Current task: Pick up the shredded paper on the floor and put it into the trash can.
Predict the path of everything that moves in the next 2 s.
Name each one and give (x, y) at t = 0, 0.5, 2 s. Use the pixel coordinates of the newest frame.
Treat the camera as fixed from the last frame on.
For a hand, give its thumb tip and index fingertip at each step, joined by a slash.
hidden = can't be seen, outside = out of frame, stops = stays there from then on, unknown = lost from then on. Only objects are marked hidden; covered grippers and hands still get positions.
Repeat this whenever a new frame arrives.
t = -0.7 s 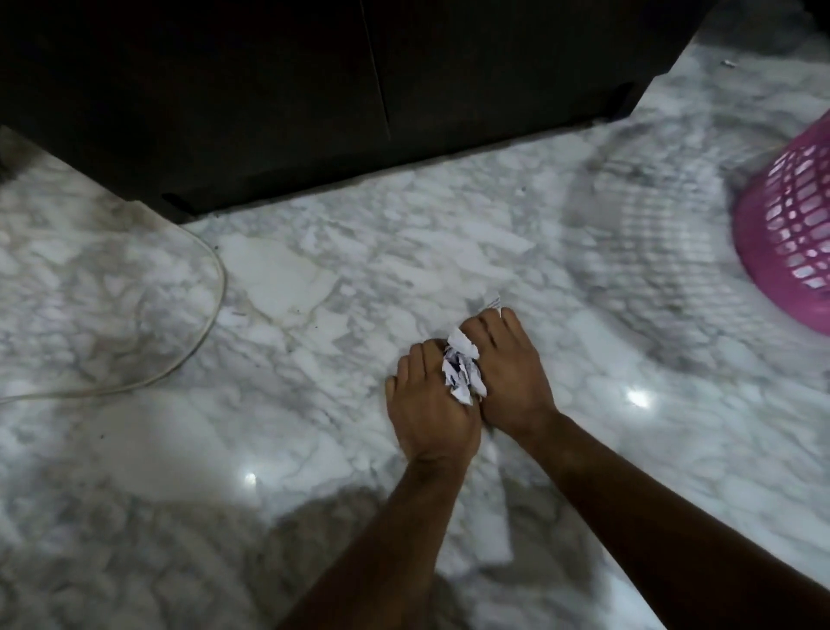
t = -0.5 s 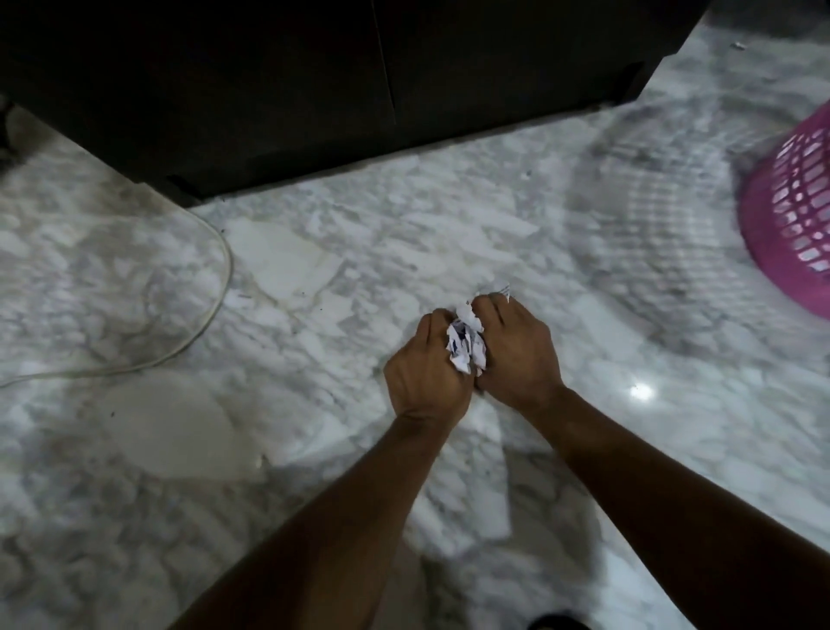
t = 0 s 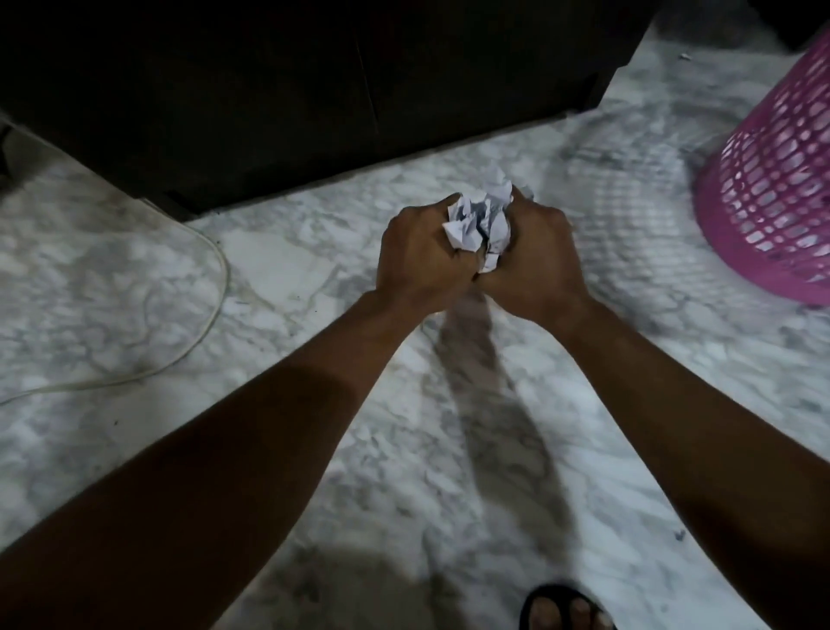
bunch of white shredded paper: (480, 225) outside hidden
pink plastic mesh trash can: (772, 195) (772, 195) outside
left hand: (466, 232)/(461, 243) outside outside
right hand: (466, 239)/(481, 224) outside outside

